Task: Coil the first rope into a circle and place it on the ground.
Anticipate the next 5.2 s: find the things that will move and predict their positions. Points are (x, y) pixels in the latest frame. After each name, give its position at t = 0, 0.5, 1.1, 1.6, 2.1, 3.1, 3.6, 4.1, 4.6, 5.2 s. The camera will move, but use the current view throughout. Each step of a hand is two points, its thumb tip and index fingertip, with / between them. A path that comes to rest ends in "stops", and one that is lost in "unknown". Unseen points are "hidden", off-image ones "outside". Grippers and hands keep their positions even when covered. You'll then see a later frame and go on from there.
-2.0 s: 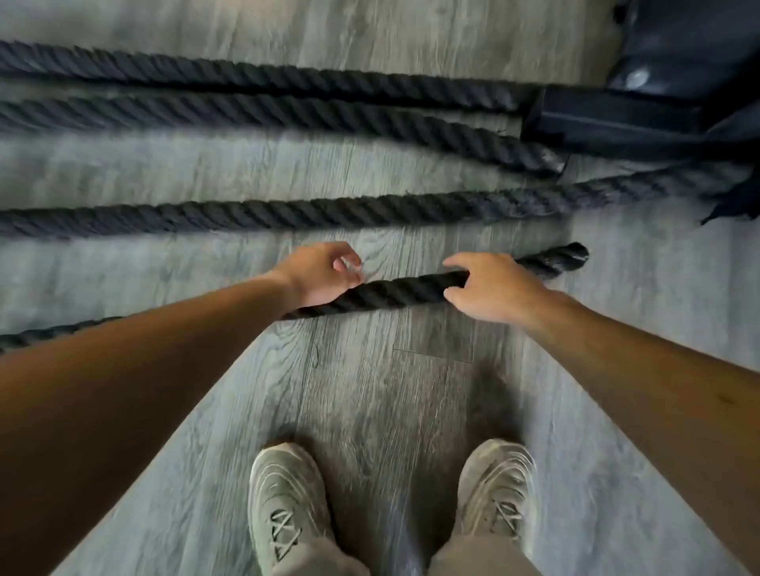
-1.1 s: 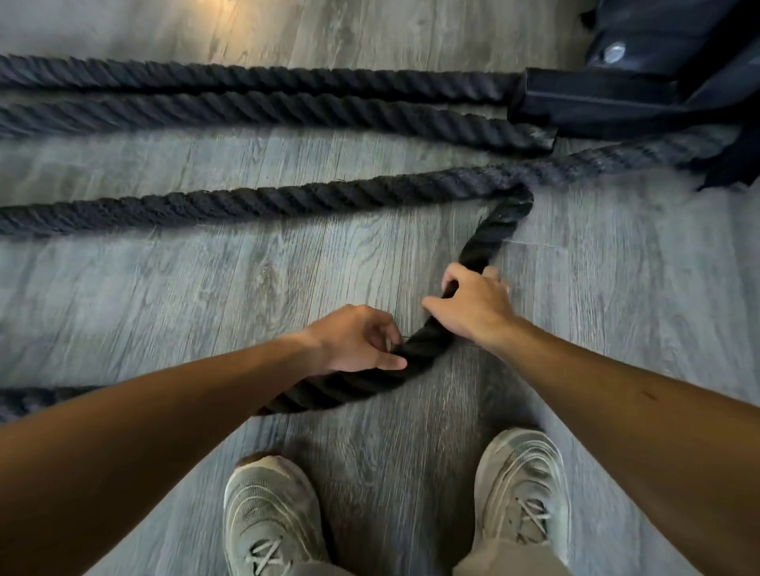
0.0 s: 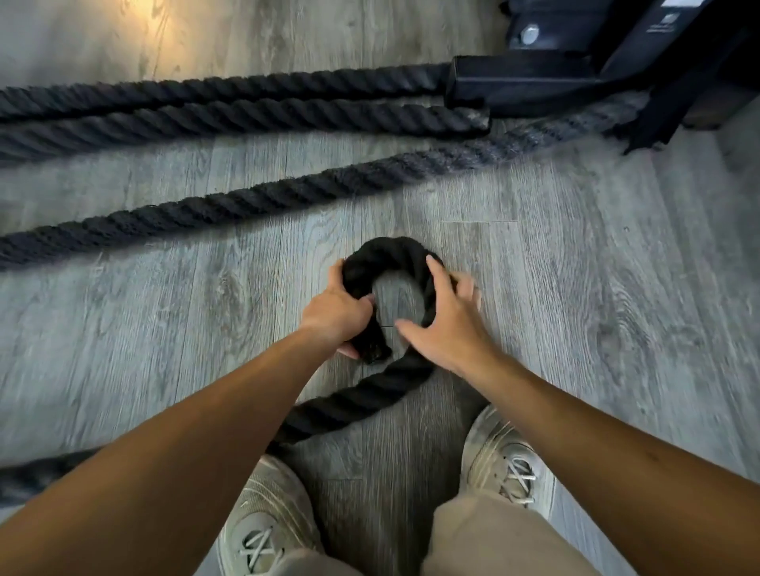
thick black battle rope: (398, 368) (383, 340) (389, 330) (381, 333) (389, 343) (390, 339) (397, 345) (394, 358) (383, 363) (385, 361)
left hand: (371, 294)/(353, 267) (390, 260)/(365, 228) (349, 281)/(312, 286) (383, 266)/(372, 226) (344, 296)/(310, 293) (362, 293)/(311, 263) (384, 272)/(373, 222) (351, 267)/(307, 266) (350, 267)/(328, 210) (361, 256)/(350, 213)
right hand: (394, 321)/(433, 257) (381, 360)/(409, 273) (415, 277)/(445, 227) (383, 309)/(452, 270) (386, 286)/(434, 232) (399, 267)/(430, 215) (424, 303)/(488, 268) (404, 264)/(427, 214) (416, 298)/(461, 245) (418, 305)/(485, 262)

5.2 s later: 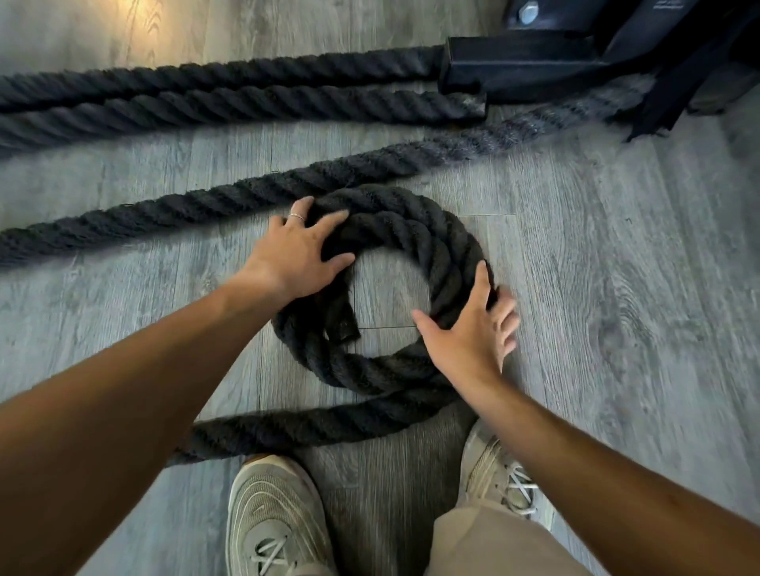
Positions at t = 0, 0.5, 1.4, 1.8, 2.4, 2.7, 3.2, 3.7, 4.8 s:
thick black battle rope: (380, 366) (379, 352) (381, 350) (387, 349) (380, 353) (382, 354) (379, 352) (385, 351) (379, 356)
left hand: (353, 256)/(340, 209) (337, 310)/(307, 253) (329, 308)/(295, 253) (328, 259)/(303, 234) (323, 312)/(282, 276) (317, 273)/(291, 256) (319, 313)/(278, 288) (320, 256)/(331, 207) (317, 288)/(285, 240)
right hand: (414, 306)/(483, 259) (414, 258)/(429, 199) (422, 254)/(437, 198) (432, 304)/(490, 279) (423, 235)/(431, 209) (402, 296)/(464, 256) (415, 292)/(425, 218) (409, 313)/(449, 262) (419, 289)/(426, 226)

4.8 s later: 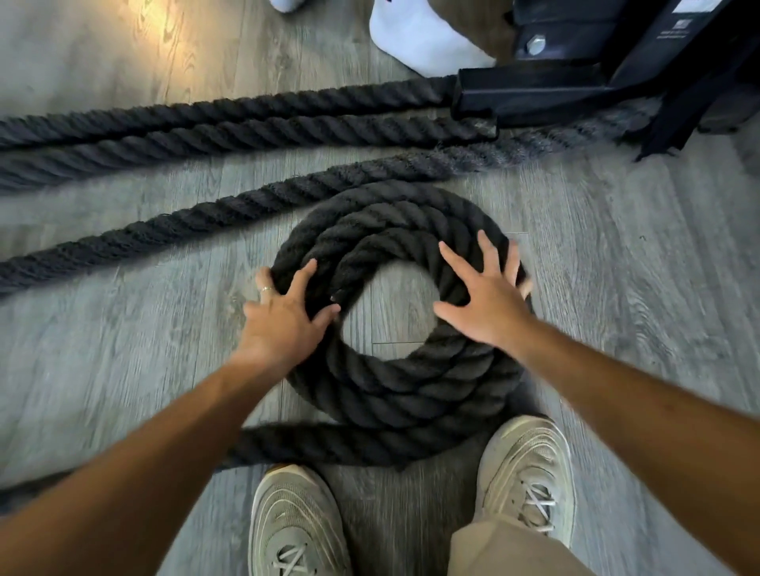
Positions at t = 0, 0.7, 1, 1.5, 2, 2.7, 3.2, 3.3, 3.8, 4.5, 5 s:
thick black battle rope: (395, 369) (402, 371) (399, 372) (403, 368) (402, 344) (398, 341) (396, 339) (397, 341) (394, 339) stops
left hand: (336, 303)/(307, 258) (350, 281)/(327, 233) (345, 330)/(299, 294) (350, 259)/(330, 213) (332, 332)/(283, 314) (322, 269)/(294, 241) (301, 281)/(268, 277) (310, 260)/(280, 243) (333, 273)/(288, 235) (331, 268)/(285, 214) (337, 302)/(260, 279)
right hand: (434, 305)/(441, 244) (436, 314)/(479, 256) (431, 274)/(427, 211) (440, 324)/(494, 268) (443, 270)/(433, 204) (448, 295)/(482, 249) (446, 266)/(476, 229) (446, 302)/(481, 267) (451, 298)/(477, 254) (438, 332)/(453, 293) (469, 269)/(446, 248)

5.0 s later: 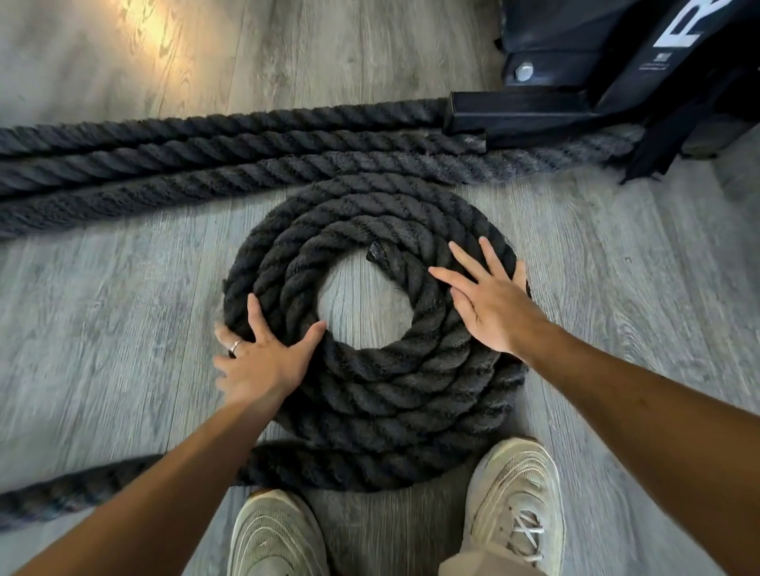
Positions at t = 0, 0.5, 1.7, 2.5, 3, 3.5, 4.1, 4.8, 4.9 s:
left hand: (325, 321)/(248, 296) (312, 281)/(271, 237) (276, 281)/(255, 249) (266, 273)/(254, 239) (249, 320)/(228, 287) (256, 263)/(242, 251) (246, 315)/(226, 303) (237, 304)/(222, 295) (239, 320)/(222, 313)
right hand: (458, 289)/(436, 267) (433, 345)/(452, 311) (445, 327)/(454, 284) (524, 323)/(551, 308) (508, 265)/(520, 234) (515, 323)/(542, 317) (512, 260)/(525, 262) (515, 277)/(533, 267) (509, 259)/(523, 251)

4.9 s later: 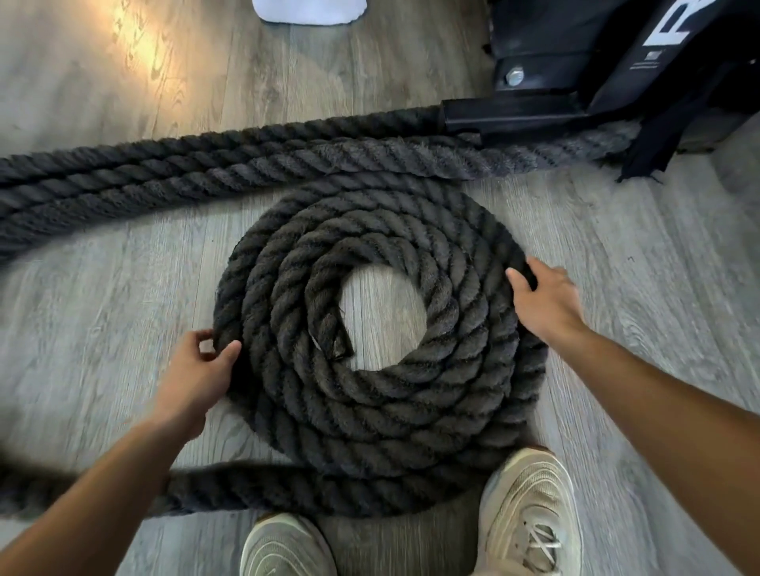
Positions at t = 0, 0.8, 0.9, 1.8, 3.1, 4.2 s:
thick black battle rope: (382, 382) (387, 378) (388, 378) (379, 372) (379, 354) (375, 355)
left hand: (239, 340)/(222, 333) (244, 298)/(229, 277) (243, 324)/(223, 304) (233, 321)/(213, 294) (234, 320)/(209, 305) (231, 310)/(206, 287)
right hand: (511, 265)/(524, 256) (529, 296)/(550, 274) (524, 268)/(539, 249) (522, 285)/(538, 271) (532, 304)/(552, 301) (527, 331)/(554, 322)

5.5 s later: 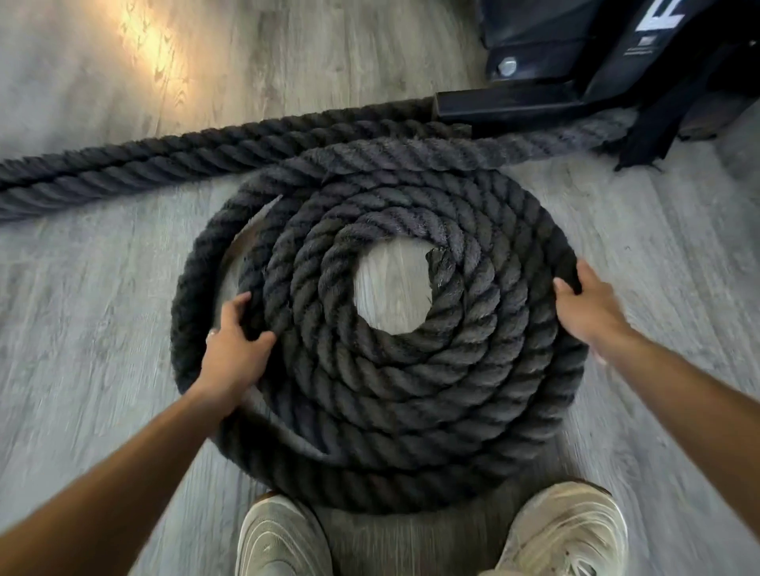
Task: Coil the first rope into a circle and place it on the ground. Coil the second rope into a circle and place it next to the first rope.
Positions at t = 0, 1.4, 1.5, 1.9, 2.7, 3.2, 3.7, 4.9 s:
thick black battle rope: (386, 348) (490, 338) (477, 332) (531, 327) (607, 331) (696, 319) (743, 328) (643, 306)
thick black battle rope: (226, 157) (226, 157) (226, 157) (226, 157) (226, 157) (226, 157) (226, 157) (275, 156)
left hand: (270, 332)/(248, 294) (494, 357)/(475, 322) (466, 342)/(462, 312) (539, 344)/(521, 317) (600, 342)/(574, 316) (740, 355)/(701, 323) (674, 298)/(651, 233) (361, 166)/(349, 146)
right hand: (556, 275)/(577, 259) (571, 351)/(618, 328) (570, 346)/(614, 321) (646, 299)/(662, 267) (689, 329)/(719, 306) outside outside (397, 172)/(405, 188)

